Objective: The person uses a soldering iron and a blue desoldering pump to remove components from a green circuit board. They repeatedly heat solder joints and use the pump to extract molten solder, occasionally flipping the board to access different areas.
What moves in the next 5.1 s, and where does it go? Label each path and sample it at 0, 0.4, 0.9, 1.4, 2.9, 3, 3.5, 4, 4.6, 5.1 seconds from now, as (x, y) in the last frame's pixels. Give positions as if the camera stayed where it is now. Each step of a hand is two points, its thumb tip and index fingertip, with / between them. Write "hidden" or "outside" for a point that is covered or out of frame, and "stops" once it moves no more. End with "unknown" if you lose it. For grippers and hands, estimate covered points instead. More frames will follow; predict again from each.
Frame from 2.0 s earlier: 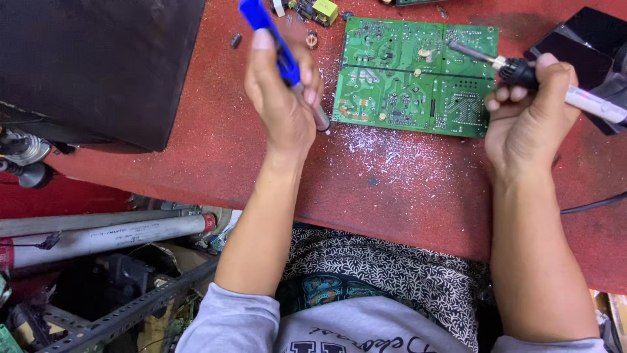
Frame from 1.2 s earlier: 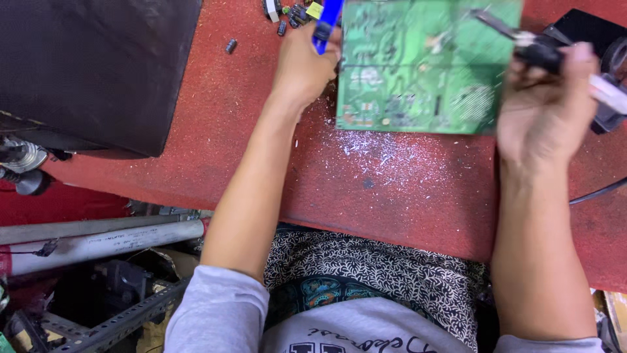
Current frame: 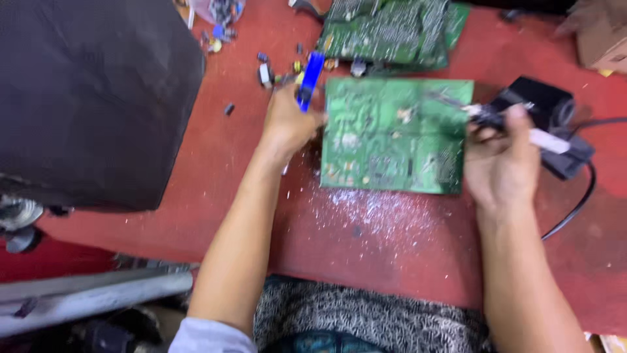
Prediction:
blue desoldering pump: (305, 96) (301, 92) (288, 88) (292, 108) (294, 112) (295, 110) (297, 114) (301, 114) (295, 121) (296, 119)
soldering iron: (514, 127) (480, 134) (446, 156) stops
left hand: (324, 117)/(316, 100) (319, 89)/(305, 96) (266, 64)/(290, 61) (266, 89)/(292, 77) (273, 92)/(296, 79) (272, 92)/(296, 80) (278, 94)/(300, 82) (282, 95)/(305, 85) (276, 107)/(301, 94) (282, 105)/(304, 97)
right hand: (513, 109)/(511, 118) (452, 117)/(463, 123) (421, 142)/(427, 150) (421, 140)/(427, 147) (429, 135)/(432, 146) (426, 136)/(431, 146) (424, 137)/(431, 148) (426, 138)/(431, 148) (422, 146)/(430, 156) (425, 139)/(433, 151)

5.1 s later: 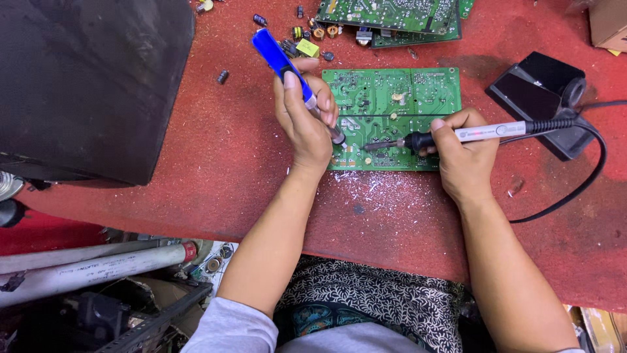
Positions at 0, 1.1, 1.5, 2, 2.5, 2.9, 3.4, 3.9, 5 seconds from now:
soldering iron: (458, 135) (448, 113) (445, 127) (458, 152) (467, 181) (412, 224) (406, 226) (402, 227) (424, 210)
right hand: (435, 120)/(443, 134) (408, 112)/(425, 121) (403, 134)/(417, 137) (419, 141)/(433, 152) (439, 159)/(447, 171) (385, 201)/(397, 200) (380, 201)/(392, 199) (378, 201)/(389, 200) (408, 185)/(418, 196)

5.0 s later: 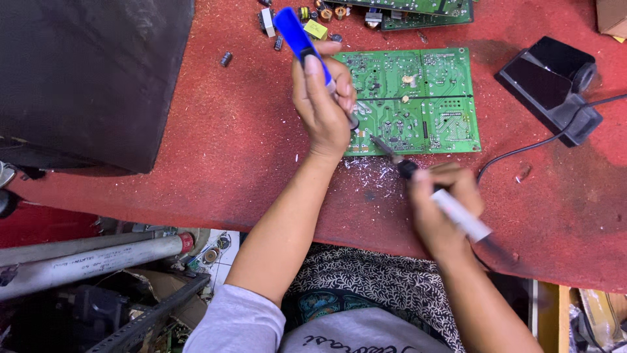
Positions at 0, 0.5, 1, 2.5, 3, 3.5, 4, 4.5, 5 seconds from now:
green circuit board: (403, 101) (403, 101) (403, 101) (403, 101) (404, 99) (450, 64) (441, 82) (406, 113) (408, 112)
blue desoldering pump: (318, 72) (336, 72) (416, 79) (320, 66) (334, 41) (318, 31) (327, 34) (333, 44) (327, 66)
soldering iron: (438, 196) (499, 184) (513, 181) (523, 172) (529, 97) (571, 101) (583, 107) (493, 126) (472, 142)
left hand: (312, 63)/(337, 53) (325, 61)/(351, 53) (427, 99)/(427, 58) (305, 40)/(331, 34) (349, 50)/(342, 50) (354, 35)/(350, 21) (359, 51)/(361, 38) (352, 44)/(329, 55) (273, 18)/(353, 28)
right hand: (423, 171)/(432, 182) (499, 160)/(500, 176) (516, 158)/(512, 174) (527, 146)/(519, 160) (530, 67)/(519, 85) (587, 75)/(570, 87) (581, 75)/(569, 95) (465, 102)/(466, 118) (446, 122)/(450, 137)

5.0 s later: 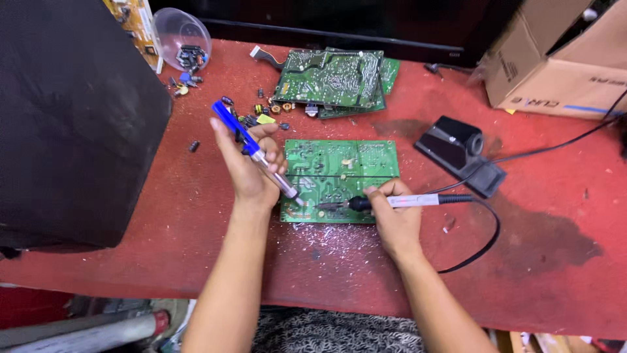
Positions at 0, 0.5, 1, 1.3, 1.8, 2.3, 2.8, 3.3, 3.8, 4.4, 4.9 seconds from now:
blue desoldering pump: (257, 154) (258, 161) (257, 164) (258, 164) (258, 165) (258, 166) (263, 167) (246, 172) (246, 172) (252, 169) (252, 170)
soldering iron: (392, 202) (391, 202) (393, 200) (393, 200) (394, 201) (394, 201) (386, 190) (383, 188) (385, 191) (391, 200) (392, 195)
left hand: (211, 126)/(275, 126) (216, 137)/(270, 133) (221, 144)/(272, 138) (220, 146)/(272, 139) (222, 149)/(274, 142) (223, 151)/(275, 145) (233, 153)/(282, 150) (215, 156)/(239, 150) (216, 154)/(239, 149) (220, 157)/(267, 153) (222, 157)/(268, 155)
right hand: (369, 187)/(374, 199) (370, 187)/(375, 198) (372, 185)/(377, 195) (372, 186)/(377, 195) (374, 186)/(378, 195) (375, 187)/(378, 195) (362, 182)/(369, 192) (355, 181)/(363, 186) (359, 184)/(365, 190) (366, 189)/(374, 198) (372, 180)/(378, 193)

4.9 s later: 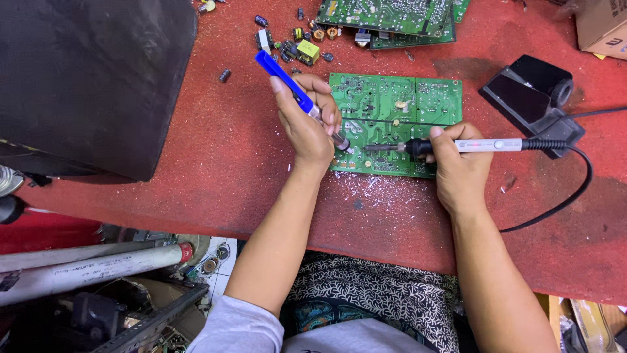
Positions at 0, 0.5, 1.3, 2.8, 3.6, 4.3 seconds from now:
blue desoldering pump: (306, 103) (306, 104) (306, 104) (321, 102) (292, 94) (293, 90)
soldering iron: (457, 146) (456, 145) (456, 159) (481, 164) (515, 161) (520, 162)
left hand: (273, 84)/(325, 87) (273, 85)/(325, 88) (276, 85)/(326, 88) (292, 87)/(343, 88) (262, 80)/(311, 91) (306, 87)/(304, 71)
right hand: (434, 127)/(439, 142) (432, 130)/(436, 144) (432, 141)/(440, 155) (471, 140)/(471, 156) (513, 135)/(512, 150) (517, 134)/(513, 148)

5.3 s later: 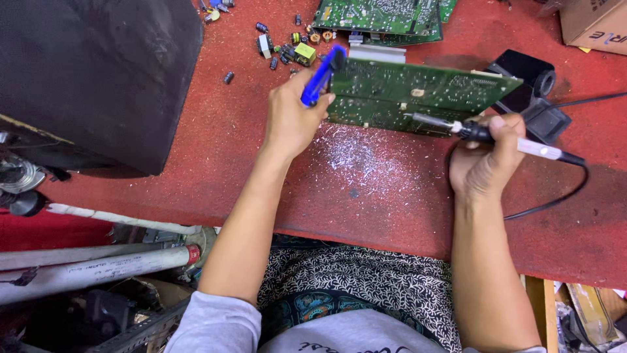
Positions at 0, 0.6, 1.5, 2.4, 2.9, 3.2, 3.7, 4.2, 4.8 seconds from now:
green circuit board: (411, 98) (384, 127) (385, 114) (394, 104) (391, 109) (397, 117) (395, 121) (395, 120) (387, 108)
blue desoldering pump: (313, 90) (319, 98) (321, 135) (329, 106) (345, 123) (346, 145) (336, 154) (337, 157) (242, 123)
soldering iron: (502, 140) (491, 115) (469, 174) (464, 124) (457, 141) (454, 163) (447, 175) (443, 177) (420, 161)
left hand: (331, 98)/(323, 92) (323, 113)/(314, 108) (337, 130)/(337, 128) (364, 114)/(338, 84) (391, 134)/(332, 79) (382, 146)/(330, 92) (377, 153)/(326, 97) (369, 159)/(329, 104) (218, 112)/(244, 78)
right hand: (495, 122)/(496, 139) (486, 92)/(478, 109) (441, 143)/(452, 132) (428, 100)/(455, 86) (425, 116)/(448, 104) (421, 137)/(445, 129) (416, 150)/(434, 146) (413, 151)/(428, 149) (398, 152)/(401, 136)

